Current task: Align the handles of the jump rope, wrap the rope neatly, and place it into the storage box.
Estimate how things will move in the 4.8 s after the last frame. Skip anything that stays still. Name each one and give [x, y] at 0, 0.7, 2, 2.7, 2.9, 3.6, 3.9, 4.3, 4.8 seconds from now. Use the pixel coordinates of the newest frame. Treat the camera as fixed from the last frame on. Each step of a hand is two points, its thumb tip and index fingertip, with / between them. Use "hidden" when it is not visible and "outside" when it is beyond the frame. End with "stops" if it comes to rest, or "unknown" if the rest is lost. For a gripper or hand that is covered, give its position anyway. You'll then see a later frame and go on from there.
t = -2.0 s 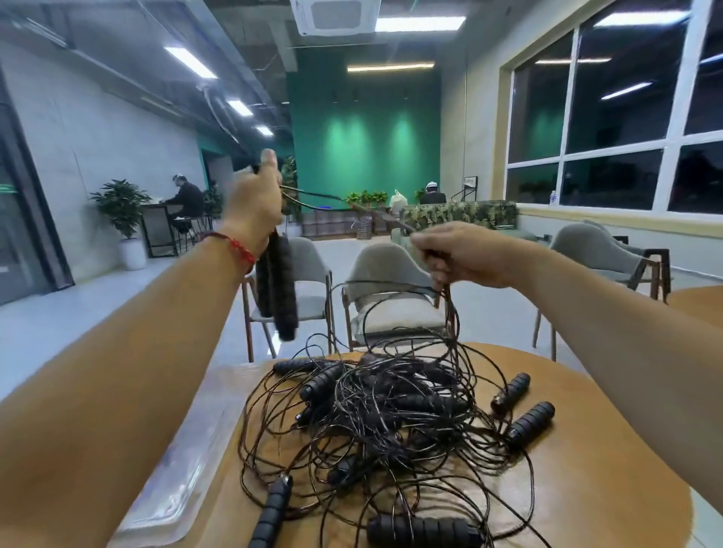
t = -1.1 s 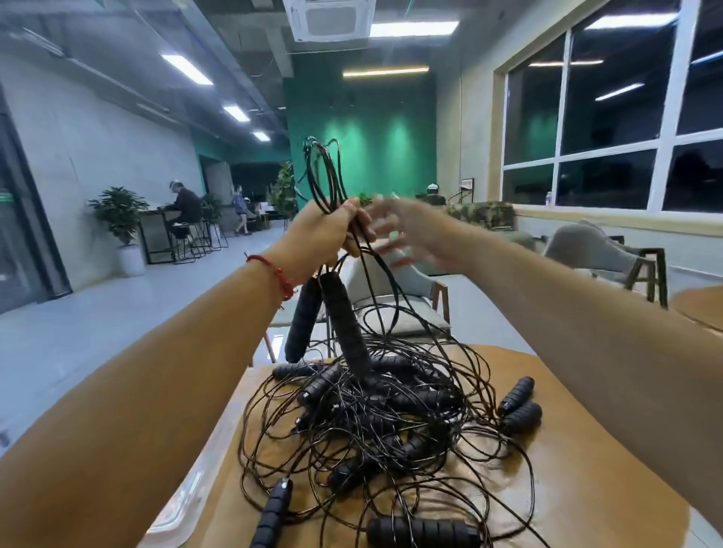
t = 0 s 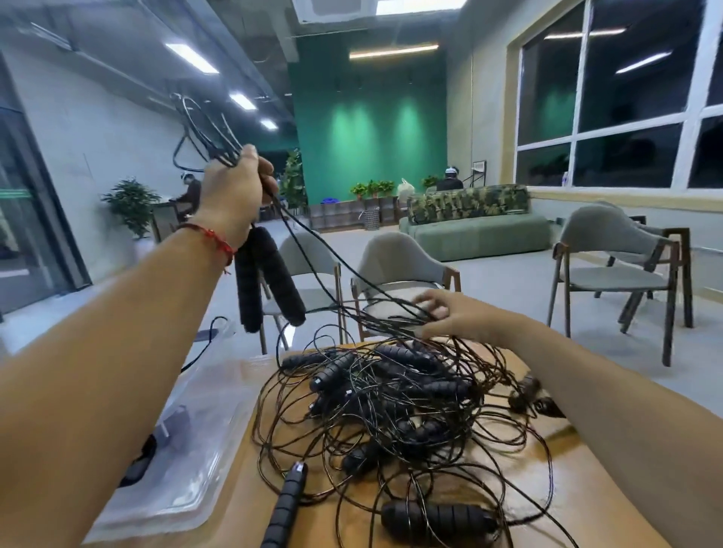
black jump rope with foam handles: [260, 254] [287, 299] [285, 338] [344, 370] [341, 379] [314, 328] [290, 314] [313, 311] [276, 332]
tangled pile of black jump ropes: [390, 412] [390, 412] [397, 415] [401, 417] [401, 422] [393, 418] [386, 410] [396, 417] [398, 413]
left hand: [247, 146]/[269, 170] [349, 213]/[339, 228] [332, 258]/[319, 277] [368, 270]/[380, 297] [370, 274]/[382, 302] [315, 252]/[330, 261] [288, 231]/[302, 241] [331, 208]/[349, 228] [317, 240]/[325, 265]
right hand: [415, 335]/[412, 307] [342, 252]/[354, 274] [397, 291]/[427, 314] [423, 318]/[431, 275] [409, 326]/[432, 338] [422, 404]/[433, 407] [449, 416]/[479, 418] [422, 295]/[414, 283] [399, 271]/[408, 287]

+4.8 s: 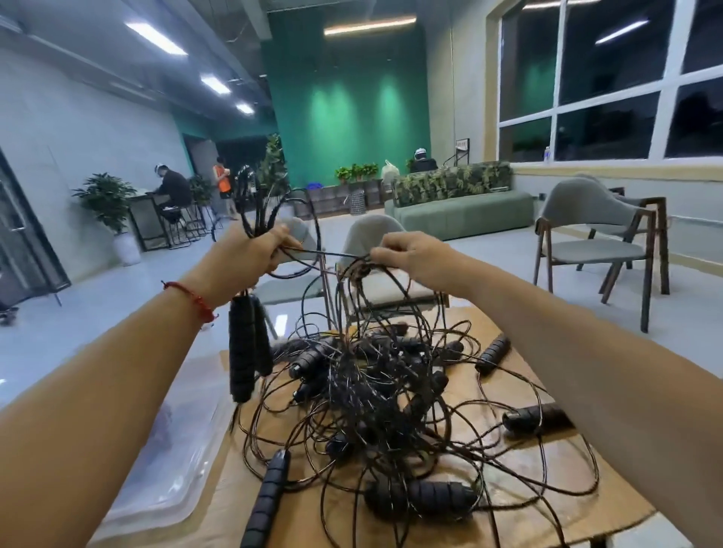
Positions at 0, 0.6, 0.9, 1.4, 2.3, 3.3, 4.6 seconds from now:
black jump rope with foam handles: [246, 322] [320, 345] [302, 363] [264, 313] [270, 358] [236, 400] [229, 430]
tangled pile of black jump ropes: [378, 395] [381, 396] [379, 395] [371, 388] [381, 404] [381, 403] [386, 412]
left hand: [284, 224]/[296, 250] [316, 248]/[326, 267] [297, 262]/[305, 281] [236, 204]/[251, 223] [278, 259]/[289, 264] [236, 332]/[214, 330] [319, 369]/[326, 385]
right hand: [372, 252]/[382, 268] [373, 230]/[379, 248] [410, 137]/[409, 159] [448, 118]/[444, 136] [348, 293]/[354, 302] [400, 274]/[403, 292] [412, 183]/[406, 188]

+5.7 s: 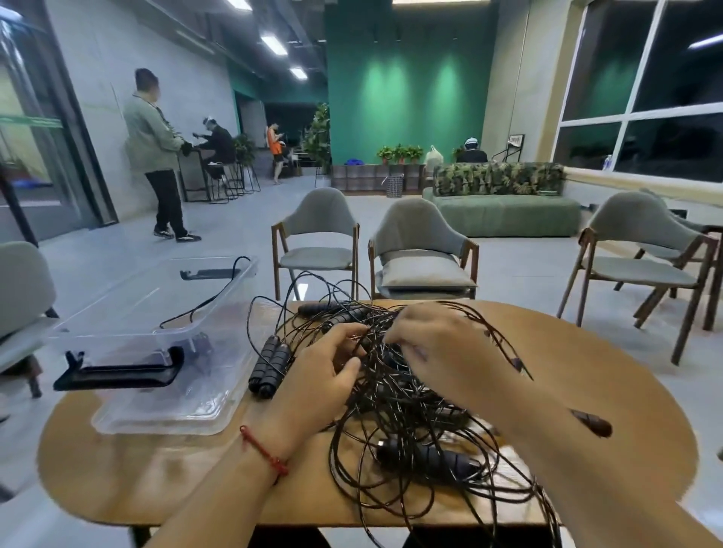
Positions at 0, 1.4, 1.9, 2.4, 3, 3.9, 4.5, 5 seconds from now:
tangled pile of black jump ropes: [401, 395] [412, 384] [406, 380] [398, 392] [397, 398] [412, 383] [406, 394] [404, 386]
left hand: [358, 357]/[367, 326] [375, 348]/[383, 335] [354, 351]/[356, 346] [365, 348]/[362, 345] [368, 354]/[368, 346] [357, 352]/[359, 345] [369, 345]/[370, 337] [347, 352]/[352, 348]
right hand: [402, 342]/[385, 340] [432, 298]/[424, 303] [515, 251]/[511, 245] [418, 344]/[354, 292] [382, 350]/[373, 343] [481, 272]/[540, 269] [367, 331]/[371, 332] [562, 174]/[575, 202]

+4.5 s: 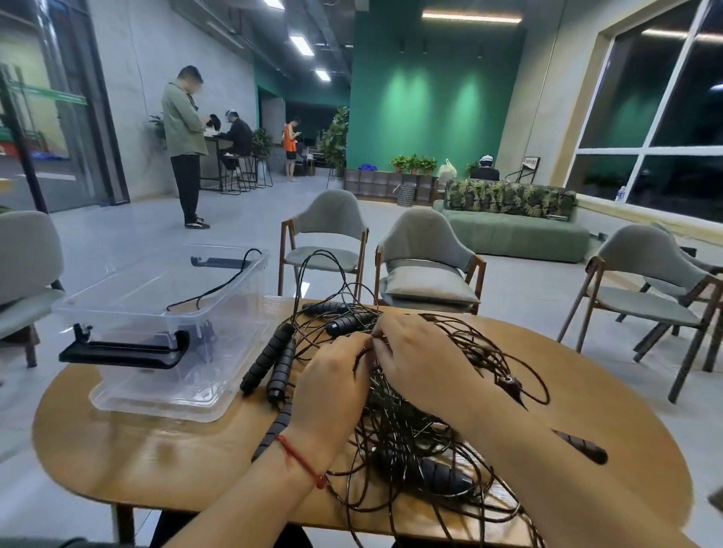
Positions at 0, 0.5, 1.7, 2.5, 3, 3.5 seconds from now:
tangled pile of black jump ropes: [407, 401] [404, 394] [399, 398] [403, 367] [397, 326] [393, 319]
left hand: [374, 349]/[375, 341] [350, 354]/[355, 350] [395, 262]/[397, 291] [378, 285]/[380, 294] [375, 273]/[383, 263] [401, 274]/[392, 285]
right hand: [374, 335]/[377, 337] [586, 200]/[597, 228] [395, 312]/[389, 315] [446, 207]/[436, 217] [421, 220]/[416, 233] [401, 278]/[413, 276]

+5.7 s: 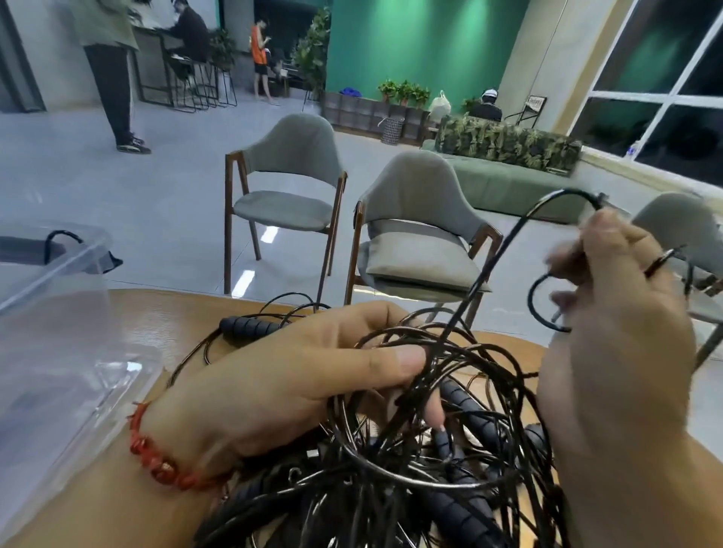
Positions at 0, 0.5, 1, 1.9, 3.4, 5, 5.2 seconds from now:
tangled pile of black jump ropes: [412, 463] [394, 459] [392, 461] [392, 454] hidden hidden [366, 448]
black jump rope with foam handles: [497, 260] [437, 268] [464, 213] [480, 257] hidden hidden [370, 287]
left hand: [420, 361]/[436, 358] [402, 317]/[397, 308] [404, 325]/[403, 295] [391, 348]/[410, 316] unknown
right hand: [603, 223]/[575, 239] [406, 297]/[427, 289] [446, 207]/[440, 226] [523, 221]/[518, 234] unknown

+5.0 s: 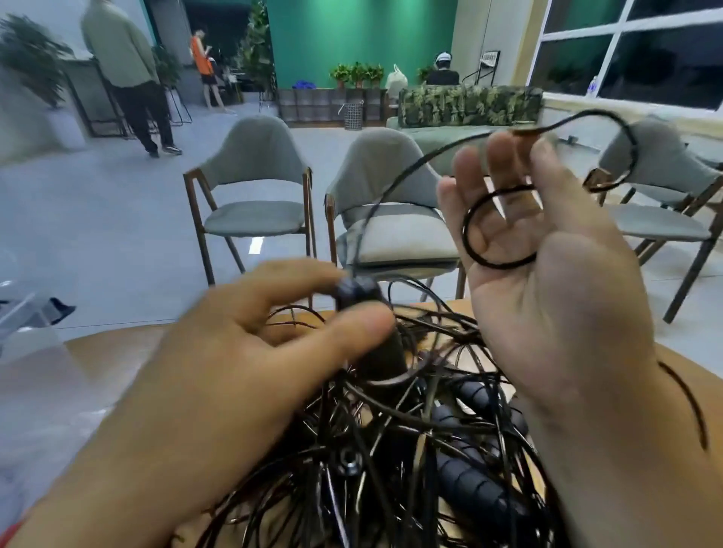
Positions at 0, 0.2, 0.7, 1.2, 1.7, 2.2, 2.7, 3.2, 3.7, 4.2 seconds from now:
tangled pile of black jump ropes: hidden [367, 439] [368, 454] [381, 458] stops
black jump rope with foam handles: hidden [285, 285] [294, 275] [491, 203] [520, 206] hidden hidden hidden hidden hidden

